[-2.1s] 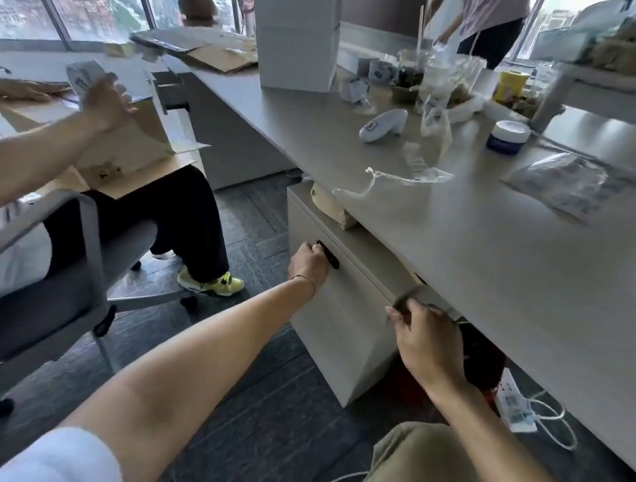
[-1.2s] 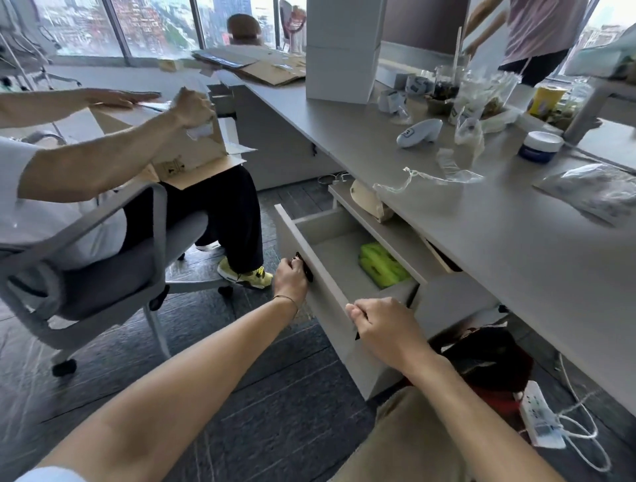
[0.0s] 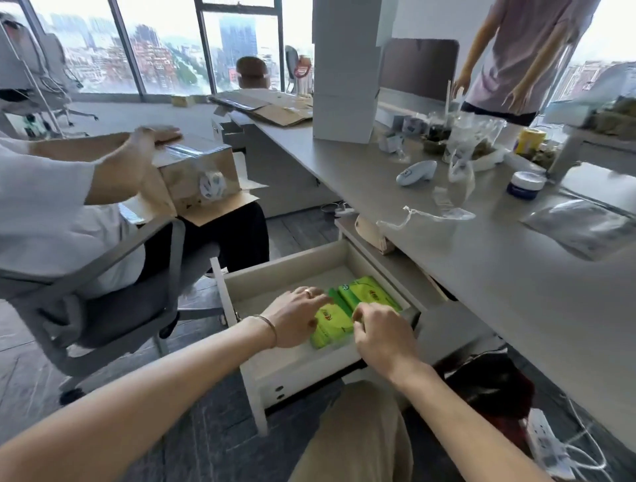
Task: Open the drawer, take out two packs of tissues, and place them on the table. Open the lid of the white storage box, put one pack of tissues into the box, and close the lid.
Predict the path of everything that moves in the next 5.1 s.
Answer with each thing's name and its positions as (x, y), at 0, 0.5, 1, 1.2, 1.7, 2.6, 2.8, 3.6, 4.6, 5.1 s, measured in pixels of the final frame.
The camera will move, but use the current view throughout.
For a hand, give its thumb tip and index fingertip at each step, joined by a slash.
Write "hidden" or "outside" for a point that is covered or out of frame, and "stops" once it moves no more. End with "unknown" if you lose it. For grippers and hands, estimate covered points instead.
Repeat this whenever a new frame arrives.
larger green tissue pack: (330, 320) (301, 318) (297, 317) (297, 318) (304, 323) (375, 226) (447, 210) (539, 256) (531, 254) (531, 254)
smaller green tissue pack: (371, 295) (361, 296) (341, 297) (339, 286) (356, 293) (467, 248) (556, 242) (635, 277) (624, 282) (624, 282)
left hand: (311, 318)/(331, 300) (299, 328)/(312, 305) (287, 327)/(307, 308) (281, 336)/(305, 307) (290, 344)/(317, 294) (393, 251)/(369, 195) (468, 234)/(439, 172) (594, 267)/(559, 216) outside outside
right hand: (357, 321)/(355, 323) (356, 313)/(368, 293) (335, 314)/(340, 281) (330, 302)/(339, 276) (344, 305)/(361, 264) (455, 272)/(494, 197) (553, 264)/(603, 186) outside outside outside

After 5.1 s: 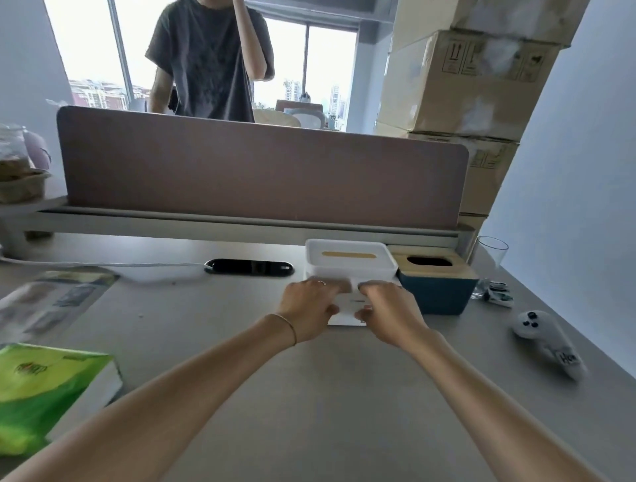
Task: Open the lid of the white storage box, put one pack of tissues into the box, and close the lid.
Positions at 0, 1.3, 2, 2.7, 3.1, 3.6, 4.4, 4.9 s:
white storage box: (348, 298) (274, 457) (294, 420) (288, 433) stops
white slotted box lid: (349, 263) (289, 352) (295, 347) (350, 334) (513, 426) outside outside outside
left hand: (333, 303)/(350, 286) (225, 450)/(234, 416) (229, 320)/(240, 340) (339, 376)/(335, 328) (487, 448)/(490, 400) outside/(509, 461) (349, 374)/(352, 345) (111, 373)/(117, 338)
right hand: (360, 312)/(364, 311) (274, 442)/(302, 434) (247, 386)/(251, 336) (330, 384)/(331, 327) (486, 454)/(478, 402) outside/(511, 449) (374, 377)/(370, 335) (137, 382)/(139, 342)

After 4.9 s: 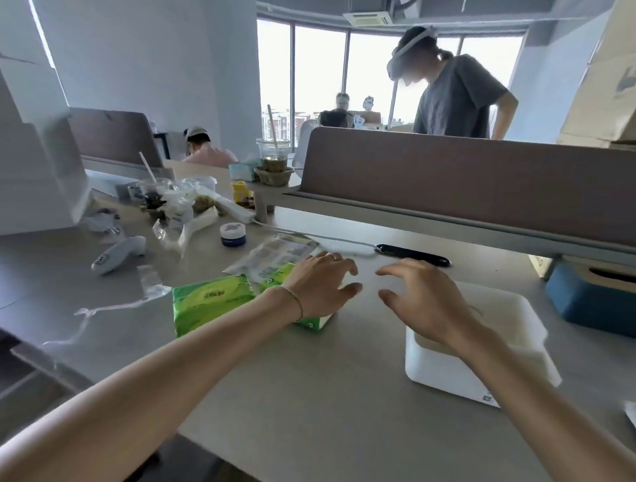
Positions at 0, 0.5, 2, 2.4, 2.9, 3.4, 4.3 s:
smaller green tissue pack: (298, 298) (306, 303) (476, 303) (489, 307) stops
white slotted box lid: (630, 412) (630, 412) (630, 412) (630, 412) (630, 412) outside (620, 356)
left hand: (363, 283)/(357, 268) (288, 313)/(309, 264) (468, 330)/(469, 267) (500, 324)/(497, 274) outside outside (569, 345)/(587, 316)
right hand: (381, 290)/(378, 270) (339, 287)/(337, 268) (493, 331)/(500, 273) (525, 324)/(531, 275) outside outside (623, 389)/(611, 339)

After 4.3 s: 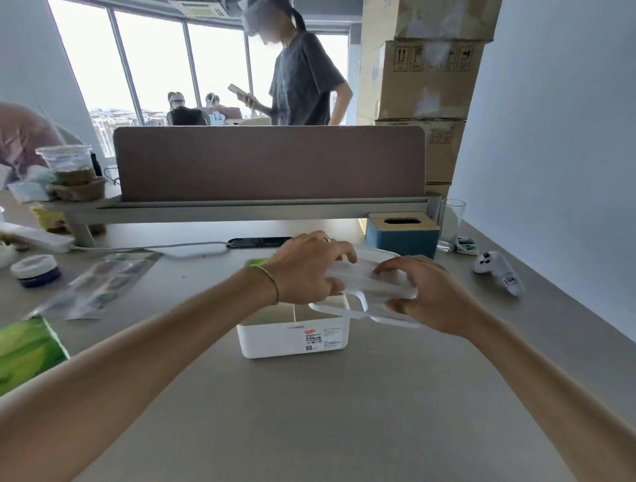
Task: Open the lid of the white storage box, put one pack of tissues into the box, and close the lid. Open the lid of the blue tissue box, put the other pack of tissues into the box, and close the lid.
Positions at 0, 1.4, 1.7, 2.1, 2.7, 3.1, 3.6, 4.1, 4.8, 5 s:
smaller green tissue pack: (255, 263) (255, 263) (255, 263) (255, 263) (255, 263) (268, 241) (198, 222) (185, 227) stops
white storage box: (294, 323) (294, 323) (294, 323) (294, 323) (293, 322) (278, 290) (204, 265) (186, 266) (187, 263) (187, 258)
white slotted box lid: (366, 281) (294, 278) (299, 278) (300, 281) (295, 280) (280, 253) (207, 233) (190, 236) (191, 234) (188, 232)
left hand: (346, 284)/(355, 257) (277, 277)/(282, 263) (276, 265)/(274, 265) (277, 271)/(277, 256) (261, 286)/(252, 261) (254, 255)/(244, 235) (181, 230)/(174, 221) (164, 235)/(158, 225) (162, 228)/(157, 219) (177, 222)/(174, 209)
right hand: (386, 304)/(375, 270) (305, 284)/(305, 271) (304, 265)/(311, 248) (300, 270)/(310, 251) (321, 286)/(324, 266) (297, 264)/(301, 242) (218, 243)/(226, 223) (196, 243)/(206, 225) (190, 239)/(200, 222) (202, 232)/(211, 217)

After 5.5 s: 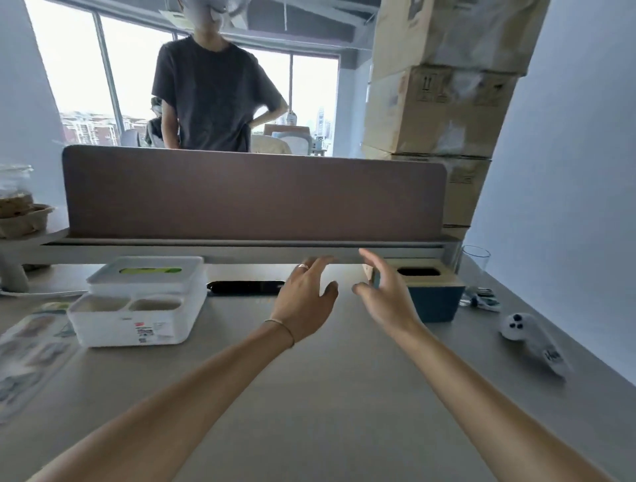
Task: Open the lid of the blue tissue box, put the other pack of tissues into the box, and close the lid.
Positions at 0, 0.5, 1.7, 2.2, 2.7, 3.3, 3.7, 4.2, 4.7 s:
blue tissue box: (427, 300) (406, 308) (298, 397) (287, 433) (295, 433) (291, 439) (294, 434) stops
wooden slotted lid: (419, 272) (408, 272) (297, 340) (288, 372) (297, 376) (299, 364) (333, 366) (482, 435) outside
left hand: (333, 282)/(334, 260) (415, 299)/(409, 272) (277, 422)/(279, 365) outside/(245, 381) (261, 473)/(245, 363) (268, 470)/(243, 360) (328, 475)/(308, 320) outside/(488, 403) outside/(483, 448)
right hand: (356, 285)/(359, 249) (421, 301)/(416, 273) (287, 424)/(290, 361) (265, 460)/(273, 391) (257, 379)/(298, 422) (262, 367)/(297, 416) (313, 374)/(336, 423) (486, 442)/outside (530, 481)/(509, 470)

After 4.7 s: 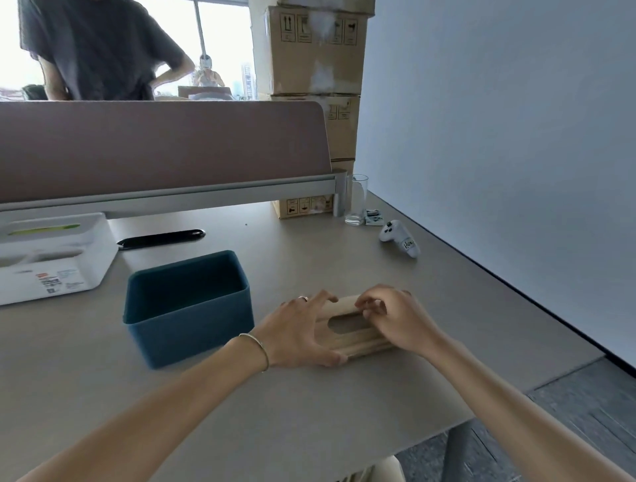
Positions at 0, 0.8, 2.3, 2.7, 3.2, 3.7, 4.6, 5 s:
larger green tissue pack: outside outside outside outside (115, 255) (166, 277) (178, 302) (178, 302)
left hand: (349, 358)/(338, 301) (234, 268)/(227, 227) outside outside (134, 286)/(125, 214) (185, 312)/(181, 240) (209, 297)/(207, 262) (316, 304)/(322, 284)
right hand: (370, 316)/(358, 312) (253, 261)/(247, 238) outside outside (159, 282)/(135, 210) (196, 306)/(181, 246) (220, 271)/(217, 265) (325, 290)/(317, 281)

